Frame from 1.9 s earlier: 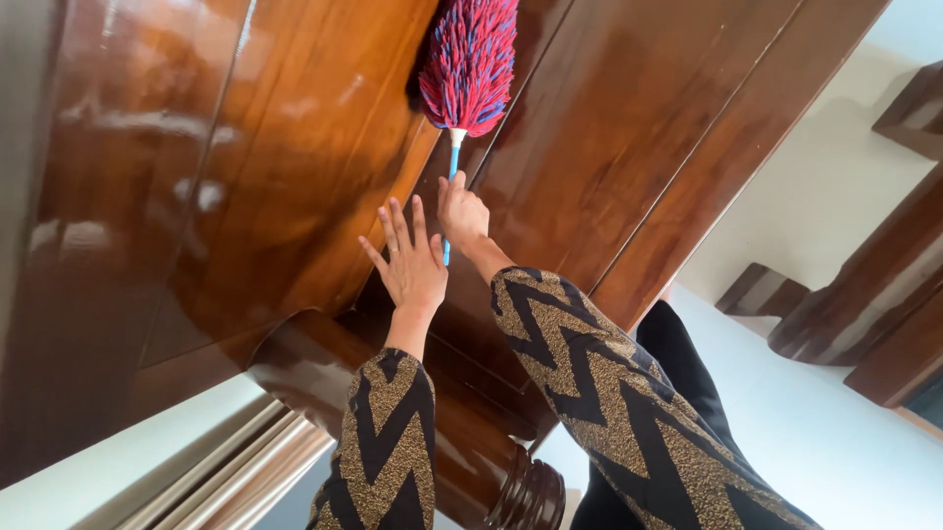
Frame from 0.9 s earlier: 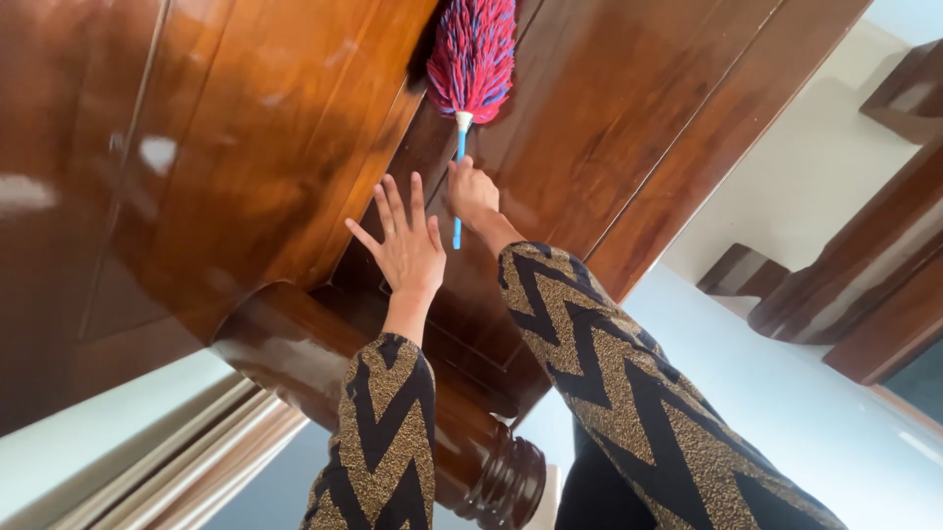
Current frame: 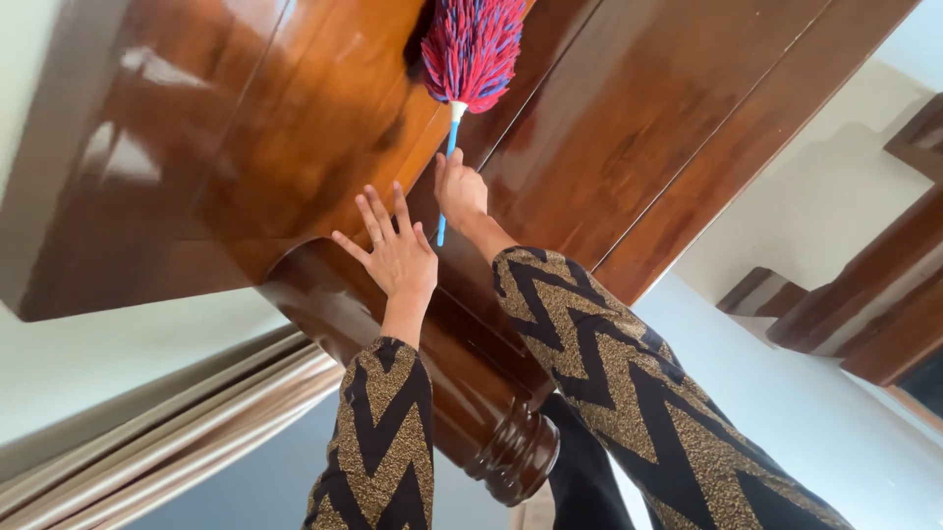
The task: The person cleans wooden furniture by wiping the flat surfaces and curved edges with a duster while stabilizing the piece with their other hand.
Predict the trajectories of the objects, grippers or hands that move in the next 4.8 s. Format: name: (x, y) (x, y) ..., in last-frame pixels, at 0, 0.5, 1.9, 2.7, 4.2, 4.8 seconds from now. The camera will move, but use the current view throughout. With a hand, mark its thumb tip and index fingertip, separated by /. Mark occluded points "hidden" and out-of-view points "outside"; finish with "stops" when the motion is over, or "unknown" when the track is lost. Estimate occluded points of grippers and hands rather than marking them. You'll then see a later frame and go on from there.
pink and blue yarn duster: (469, 71) (475, 40) (465, 40) (523, 121) (452, 178) (397, 163)
left hand: (417, 224)/(393, 182) (427, 204)/(408, 162) (461, 185)/(447, 149) (485, 228)/(472, 195) (408, 247)/(388, 218) (382, 257)/(354, 229)
right hand: (438, 156)/(450, 168) (449, 134)/(463, 142) (458, 142)/(469, 153) (497, 180)/(501, 196) (421, 236)/(428, 249) (393, 259)/(408, 264)

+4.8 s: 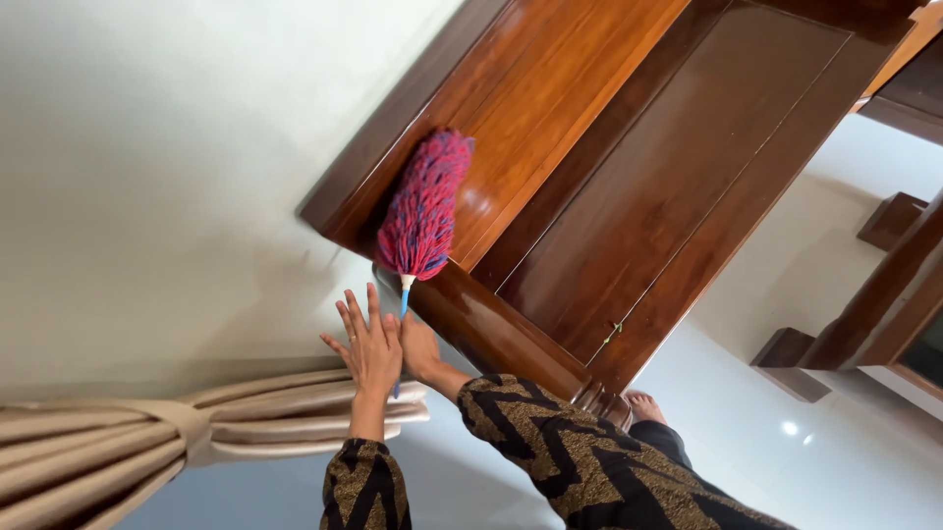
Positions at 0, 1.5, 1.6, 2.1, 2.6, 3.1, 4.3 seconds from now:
pink and blue yarn duster: (415, 238) (536, 298) (537, 304) (503, 311) (504, 330) (551, 357) (542, 355)
left hand: (389, 317)/(369, 286) (514, 336)/(489, 307) (516, 341)/(492, 314) (520, 348)/(497, 323) (519, 359)/(500, 336) (535, 357)/(516, 334) (540, 354)/(515, 330)
right hand: (392, 322)/(404, 330) (561, 335)/(567, 345) (566, 342)/(570, 353) (536, 340)/(538, 349) (529, 362)/(533, 365) (598, 377)/(601, 386) (589, 377)/(592, 393)

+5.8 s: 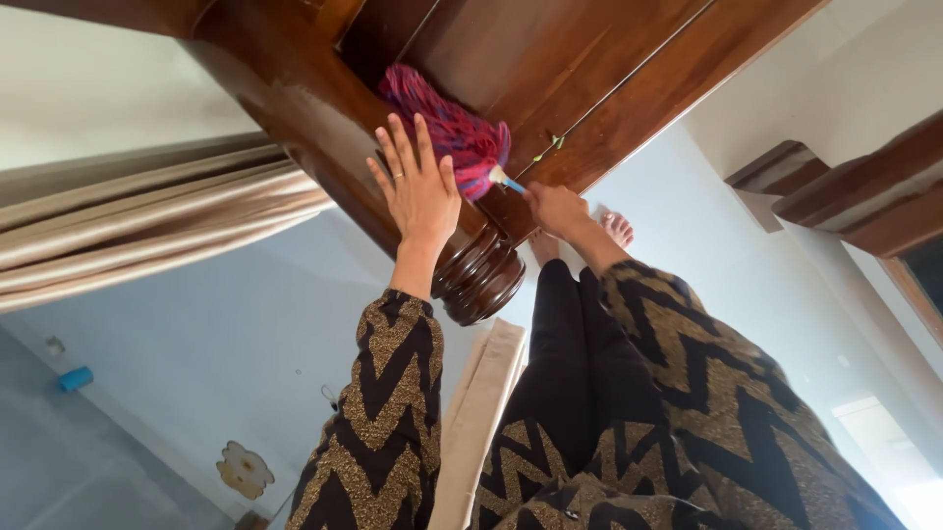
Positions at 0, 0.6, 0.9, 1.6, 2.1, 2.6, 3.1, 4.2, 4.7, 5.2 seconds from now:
pink and blue yarn duster: (463, 150) (453, 87) (400, 70) (548, 222) (555, 190) (415, 56) (439, 96) (593, 215) (460, 84) (413, 66)
left hand: (446, 156)/(417, 116) (443, 149)/(408, 107) (432, 148)/(394, 107) (478, 170)/(448, 129) (510, 206)/(484, 165) (458, 173)/(424, 128) (463, 181)/(434, 138) (562, 197)/(543, 149) (492, 165)/(457, 118) (455, 170)/(419, 130)
right hand: (527, 195)/(532, 198) (522, 150)/(524, 158) (449, 117)/(451, 121) (618, 272)/(624, 275) (632, 249)/(635, 243) (474, 110)/(473, 99) (484, 140)/(487, 140) (658, 287)/(648, 280) (528, 160)/(521, 146) (468, 118)/(464, 110)

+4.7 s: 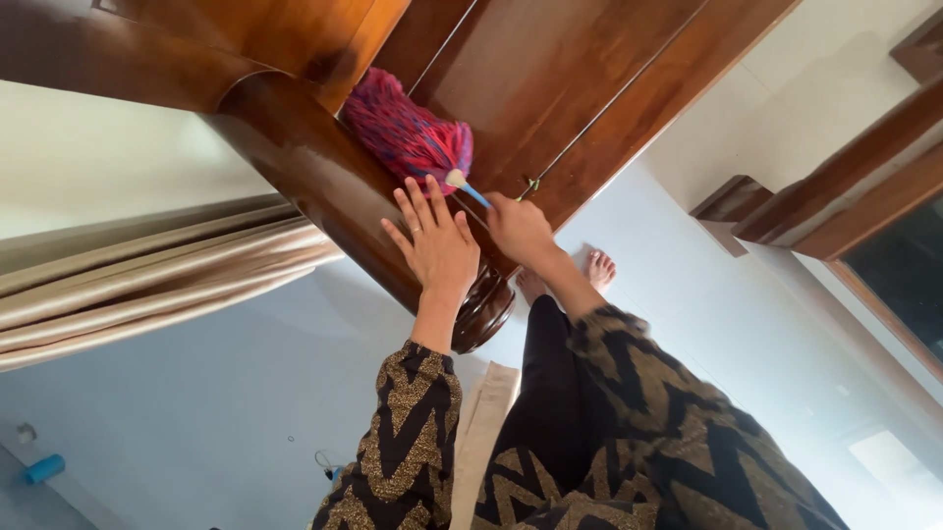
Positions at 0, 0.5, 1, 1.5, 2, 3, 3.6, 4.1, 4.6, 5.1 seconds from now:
pink and blue yarn duster: (427, 149) (388, 137) (422, 165) (491, 226) (595, 311) (393, 129) (398, 151) (453, 196) (539, 273) (579, 292)
left hand: (459, 213)/(426, 176) (427, 220)/(394, 188) (445, 222)/(416, 190) (500, 251)/(479, 212) (526, 254)/(507, 216) (420, 204)/(387, 171) (423, 219)/(394, 187) (466, 232)/(442, 196) (513, 247)/(492, 212) (506, 233)/(483, 200)
right hand: (491, 208)/(484, 197) (439, 177)/(435, 171) (472, 205)/(467, 199) (543, 273)/(541, 270) (640, 334)/(643, 339) (448, 163)/(453, 163) (447, 183)/(447, 185) (506, 242)/(502, 239) (590, 310)/(588, 309) (634, 314)/(634, 319)

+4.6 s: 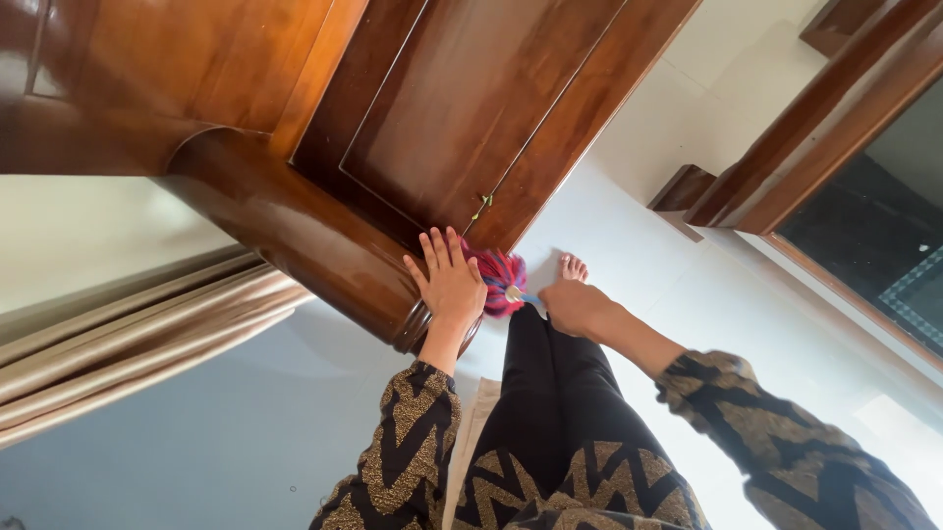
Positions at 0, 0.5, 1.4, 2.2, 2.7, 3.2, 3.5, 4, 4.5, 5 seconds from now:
pink and blue yarn duster: (501, 281) (537, 294) (331, 170) (384, 208) (465, 255) (553, 312) (584, 299) (486, 238) (413, 220) (383, 199)
left hand: (472, 260)/(447, 230) (462, 247)/(436, 219) (399, 249)/(360, 228) (424, 261)/(389, 235) (472, 259)/(444, 224) (501, 262)/(475, 226) (500, 259)/(473, 224) (455, 256)/(421, 230) (417, 255)/(380, 231) (410, 246)/(370, 225)
right hand: (554, 310)/(553, 309) (591, 307)/(592, 311) (383, 196)/(383, 195) (436, 241)/(433, 240) (519, 284)/(514, 283) (619, 313)/(619, 313) (652, 314)/(650, 315) (556, 265)/(560, 266) (474, 252)/(475, 247) (441, 233)/(446, 230)

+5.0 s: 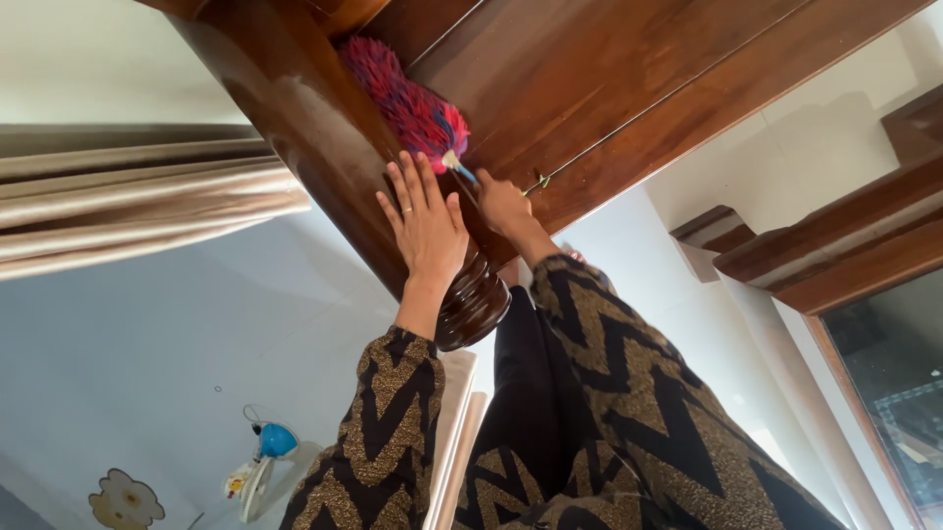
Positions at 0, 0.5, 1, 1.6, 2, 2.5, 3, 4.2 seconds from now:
pink and blue yarn duster: (426, 125) (430, 95) (483, 64) (565, 28) (489, 92) (426, 108) (443, 86) (622, 10)
left hand: (453, 193)/(418, 154) (462, 194)/(432, 152) (465, 184)/(437, 139) (482, 180)/(458, 135) (485, 176)/(462, 129) (471, 173)/(447, 127) (473, 158)/(446, 113) (496, 152)/(472, 109)
right hand: (476, 184)/(480, 182) (487, 160)/(495, 160) (528, 134)/(538, 141) (581, 109)/(588, 119) (553, 177)/(560, 178) (488, 169)/(497, 174) (518, 140)/(529, 149) (618, 128)/(614, 136)

